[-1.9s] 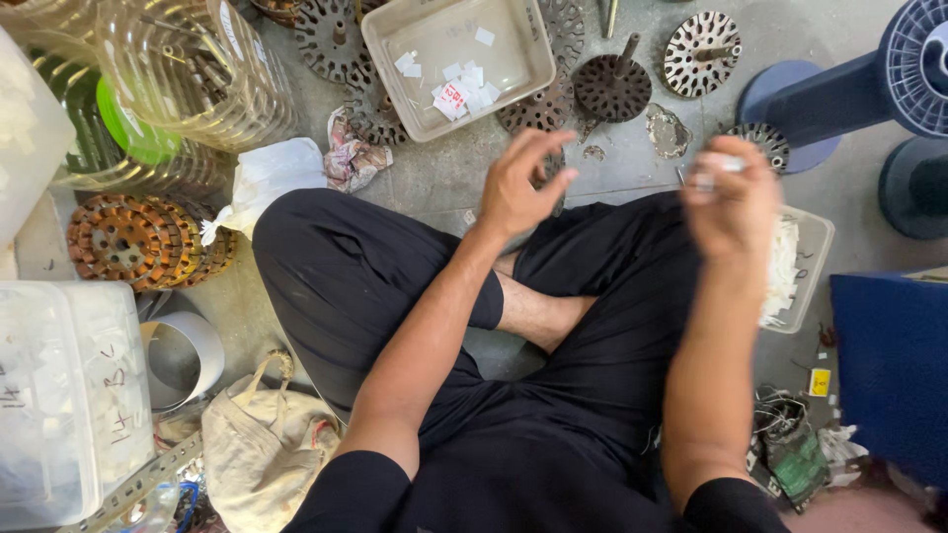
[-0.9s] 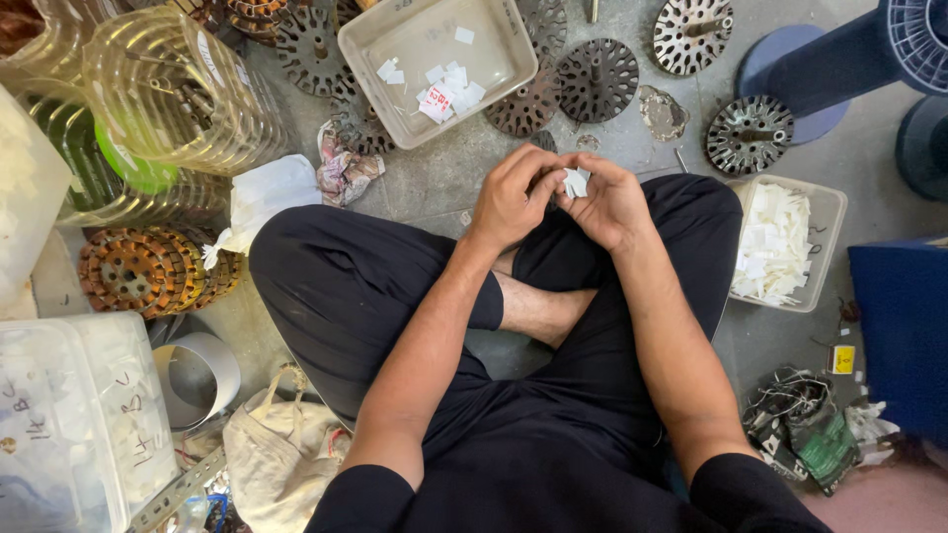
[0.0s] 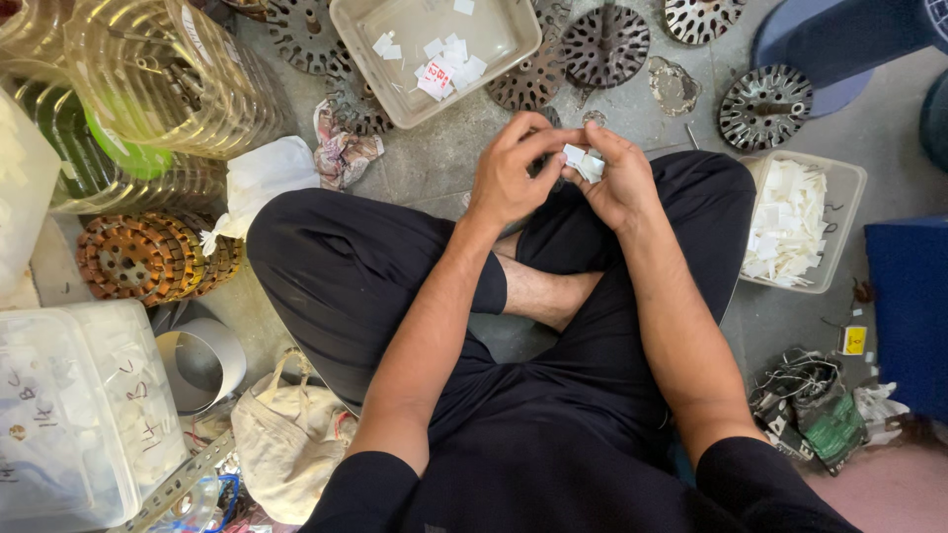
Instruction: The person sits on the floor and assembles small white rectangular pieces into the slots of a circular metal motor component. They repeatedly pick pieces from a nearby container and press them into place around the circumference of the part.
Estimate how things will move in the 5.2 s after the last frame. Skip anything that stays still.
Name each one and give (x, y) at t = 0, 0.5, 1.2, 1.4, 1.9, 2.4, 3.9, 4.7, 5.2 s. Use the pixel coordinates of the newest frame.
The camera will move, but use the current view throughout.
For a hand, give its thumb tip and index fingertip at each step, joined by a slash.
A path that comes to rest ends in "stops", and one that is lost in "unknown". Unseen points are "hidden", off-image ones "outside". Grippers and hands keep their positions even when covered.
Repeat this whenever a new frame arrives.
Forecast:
bunch of small white pieces: (587, 164) (579, 170) (602, 160) (608, 161) (586, 176) (588, 162) hidden hidden hidden
small white rectangular piece: (573, 152) (567, 140) (539, 124) (541, 129) (541, 131) (544, 135) (555, 145) (544, 140) (545, 142)
left hand: (564, 157)/(572, 135) (555, 138)/(557, 130) (529, 122)/(534, 123) (530, 125)/(534, 124) (532, 129)/(535, 128) (536, 132)/(538, 130) (547, 147)/(547, 142) (523, 139)/(523, 123) (522, 139)/(524, 124)
right hand: (593, 124)/(573, 135) (588, 128)/(570, 146) (620, 111)/(591, 141) (635, 107)/(617, 162) (596, 117)/(590, 168) (547, 146)/(553, 138) (562, 147)/(568, 144) (550, 142)/(552, 130) (553, 146)/(556, 129)

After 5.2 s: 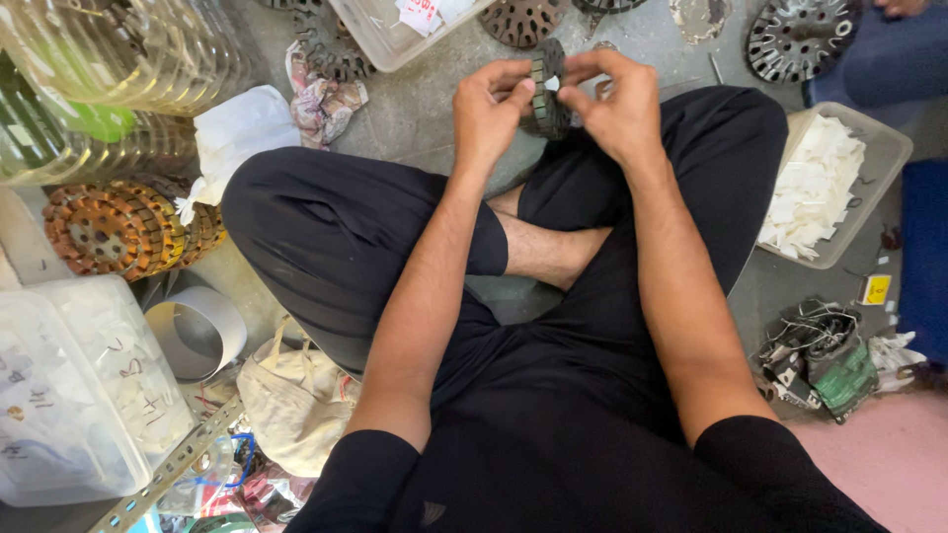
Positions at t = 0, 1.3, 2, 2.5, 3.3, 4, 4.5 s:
dark slotted metal motor core: (550, 90) hidden (553, 97) (553, 97) (545, 93) (548, 98) (553, 109)
small white rectangular piece: hidden hidden (556, 65) (556, 83) (547, 81) (547, 89) hidden
left hand: (526, 81)/(528, 63) (567, 106)/(563, 99) (555, 76)/(555, 64) (550, 83)/(550, 86) (530, 82)/(528, 65) (525, 92)/(529, 68) (555, 99)/(563, 78)
right hand: (561, 89)/(565, 68) (590, 46)/(536, 53) (567, 69)/(571, 62) (563, 86)/(571, 84) (557, 74)/(558, 64) (553, 90)/(557, 81) (621, 38)/(560, 55)

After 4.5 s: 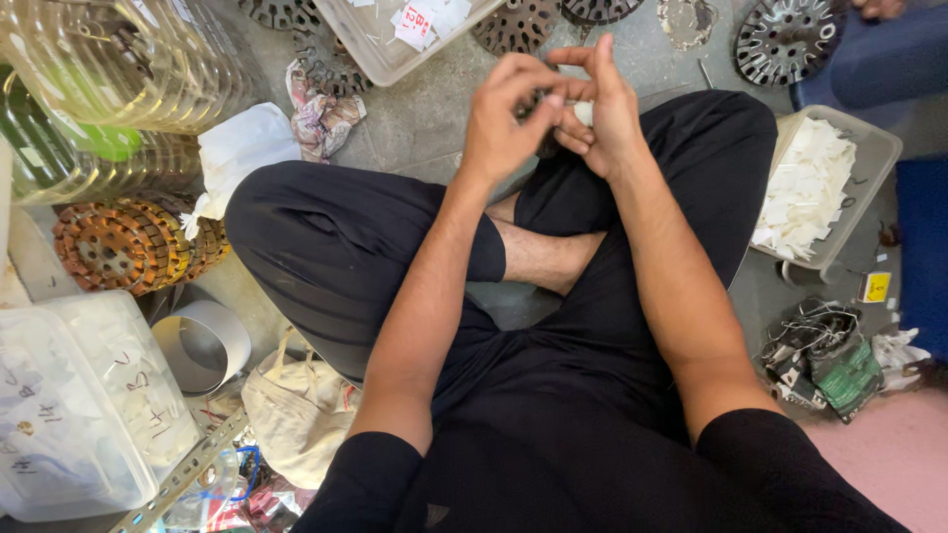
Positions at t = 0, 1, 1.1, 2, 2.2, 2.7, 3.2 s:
dark slotted metal motor core: (539, 110) (539, 110) (539, 110) (539, 110) (539, 110) (548, 111) (561, 105)
small white rectangular piece: hidden (535, 75) (543, 72) (543, 101) (551, 89) (547, 93) (559, 96)
left hand: (548, 105)/(555, 84) (529, 72)/(535, 60) (534, 76)/(540, 66) (540, 102)/(536, 100) (545, 99)/(542, 91) (538, 98)/(529, 85) (540, 106)/(537, 94)
right hand: (611, 43)/(552, 62) (539, 93)/(546, 80) (551, 85)/(556, 77) (548, 105)/(552, 92) (556, 96)/(557, 81) (559, 94)/(561, 84) (568, 99)/(573, 89)

